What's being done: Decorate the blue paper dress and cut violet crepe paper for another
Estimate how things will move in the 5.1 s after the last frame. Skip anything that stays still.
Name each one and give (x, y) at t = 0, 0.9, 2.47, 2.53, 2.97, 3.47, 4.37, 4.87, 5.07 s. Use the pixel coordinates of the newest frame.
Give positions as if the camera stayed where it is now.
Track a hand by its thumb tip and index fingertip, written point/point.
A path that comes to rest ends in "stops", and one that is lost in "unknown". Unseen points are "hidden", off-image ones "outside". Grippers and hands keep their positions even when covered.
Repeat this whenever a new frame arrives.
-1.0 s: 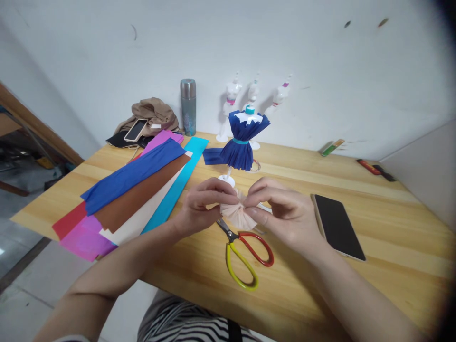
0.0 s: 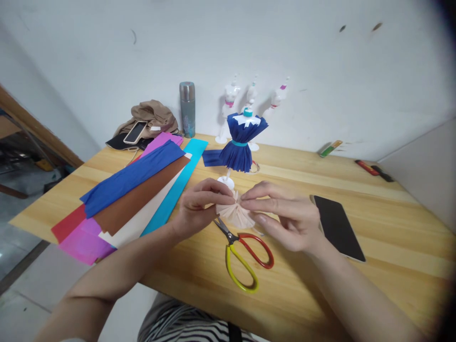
cream pleated paper rosette: (237, 210) (231, 198) (230, 195) (229, 195) (228, 199) (233, 207) stops
left hand: (232, 209)/(237, 206) (228, 201)/(231, 195) (229, 191)/(227, 198) (231, 194)/(229, 199) (233, 202)/(228, 204) (237, 213)/(232, 213) (238, 211)/(233, 212) (239, 214)/(232, 213) (239, 212)/(235, 208)
right hand: (253, 214)/(237, 212) (239, 216)/(227, 197) (232, 192)/(239, 196) (232, 193)/(239, 197) (234, 196)/(237, 193) (235, 197)/(239, 200) (236, 202)/(246, 206) (236, 197)/(239, 198) (235, 197)/(244, 204)

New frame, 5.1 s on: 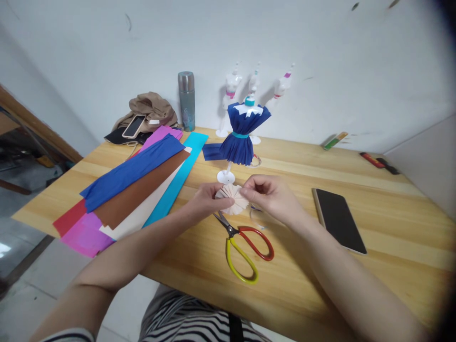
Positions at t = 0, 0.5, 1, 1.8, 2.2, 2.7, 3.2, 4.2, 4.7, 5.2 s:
cream pleated paper rosette: (233, 199) (234, 201) (235, 203) (234, 202) (233, 201) (229, 192) (228, 187) (225, 184) stops
left hand: (239, 205)/(235, 201) (239, 207)/(237, 203) (239, 210)/(232, 209) (239, 208)/(234, 205) (240, 206)/(235, 204) (234, 193)/(233, 193) (231, 186)/(230, 191) (229, 186)/(229, 185) stops
right hand: (236, 190)/(245, 197) (237, 187)/(238, 187) (235, 190)/(239, 194) (233, 192)/(235, 192) (234, 189)/(238, 189) (238, 182)/(243, 187) (228, 199)/(232, 200) (236, 193)/(235, 191) (237, 191)/(238, 199) (236, 193)/(230, 188)

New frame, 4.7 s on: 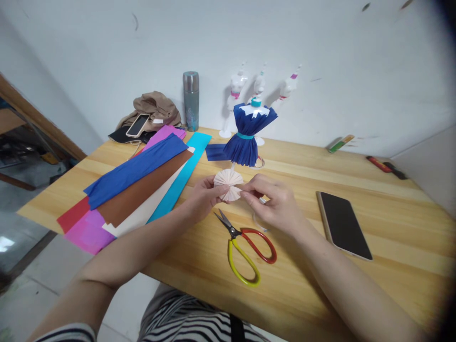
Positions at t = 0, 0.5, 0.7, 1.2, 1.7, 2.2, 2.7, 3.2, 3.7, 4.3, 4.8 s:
cream pleated paper rosette: (229, 185) (229, 185) (230, 186) (230, 187) (232, 194) (234, 201) (234, 200) (234, 199) (229, 190) (227, 187) (227, 186)
left hand: (233, 188)/(234, 185) (234, 187)/(234, 187) (234, 187)/(235, 185) (234, 188)/(234, 187) (235, 187)/(231, 195) (241, 199)/(233, 205) (239, 198)/(235, 201) (239, 198)/(236, 200) (233, 189)/(232, 190) (230, 184)/(229, 186) (229, 184)/(227, 185)
right hand: (241, 192)/(242, 200) (240, 194)/(234, 189) (239, 196)/(234, 193) (242, 192)/(240, 199) (244, 190)/(244, 195) (241, 192)/(242, 198) (247, 195)/(251, 199) (248, 190)/(249, 199) (233, 202)/(243, 207) (223, 205)/(224, 204) (223, 203)/(225, 202)

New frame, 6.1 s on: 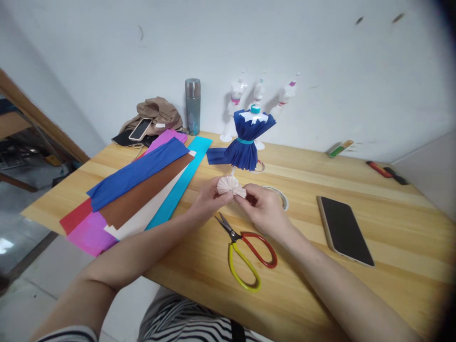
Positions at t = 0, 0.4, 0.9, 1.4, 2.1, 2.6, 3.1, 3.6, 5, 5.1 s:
cream pleated paper rosette: (231, 187) (231, 187) (233, 192) (232, 191) (242, 176) (242, 149) (243, 144) stops
left hand: (237, 193)/(234, 184) (227, 189)/(226, 185) (224, 189)/(227, 194) (227, 190)/(226, 192) (241, 183)/(231, 176) (241, 150)/(232, 153) (239, 145)/(231, 148) (237, 144)/(229, 147) (242, 144)/(234, 140) (243, 145)/(237, 136)
right hand: (236, 195)/(245, 206) (244, 192)/(239, 195) (245, 195)/(233, 186) (246, 194)/(233, 185) (249, 178)/(252, 186) (249, 152)/(258, 159) (250, 147)/(257, 152) (245, 145)/(256, 151) (247, 144)/(259, 148) (248, 145)/(259, 148)

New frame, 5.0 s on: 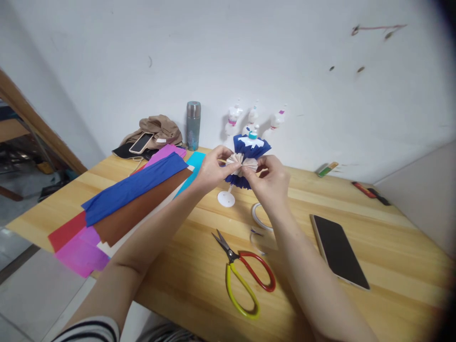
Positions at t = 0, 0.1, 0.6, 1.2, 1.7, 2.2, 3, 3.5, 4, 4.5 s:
left hand: (239, 163)/(233, 159) (241, 165)/(235, 156) (242, 168)/(240, 159) (243, 169)/(238, 160) (242, 169)/(240, 159) (247, 169)/(243, 156) (246, 170)/(241, 143) (250, 173)/(244, 147) unknown
right hand: (244, 165)/(255, 168) (245, 165)/(255, 169) (245, 167)/(255, 165) (244, 168)/(246, 166) (245, 168)/(245, 166) (248, 167)/(246, 167) (249, 162)/(251, 171) (254, 162)/(252, 173) (262, 159)/(259, 177) (266, 160)/(253, 166)

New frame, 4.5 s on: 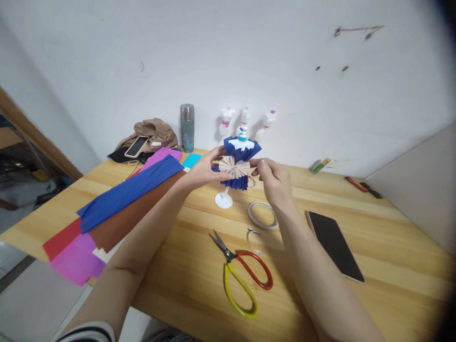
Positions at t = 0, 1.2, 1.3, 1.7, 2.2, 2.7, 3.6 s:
left hand: (236, 177)/(236, 148) (227, 168)/(220, 171) (227, 168)/(220, 171) (230, 171)/(222, 175) (227, 171)/(224, 158) (218, 154)/(215, 156) (194, 120)/(189, 145)
right hand: (257, 159)/(246, 166) (246, 169)/(251, 176) (246, 169)/(251, 175) (246, 168)/(249, 173) (259, 165)/(258, 168) (270, 162)/(269, 171) (310, 154)/(303, 164)

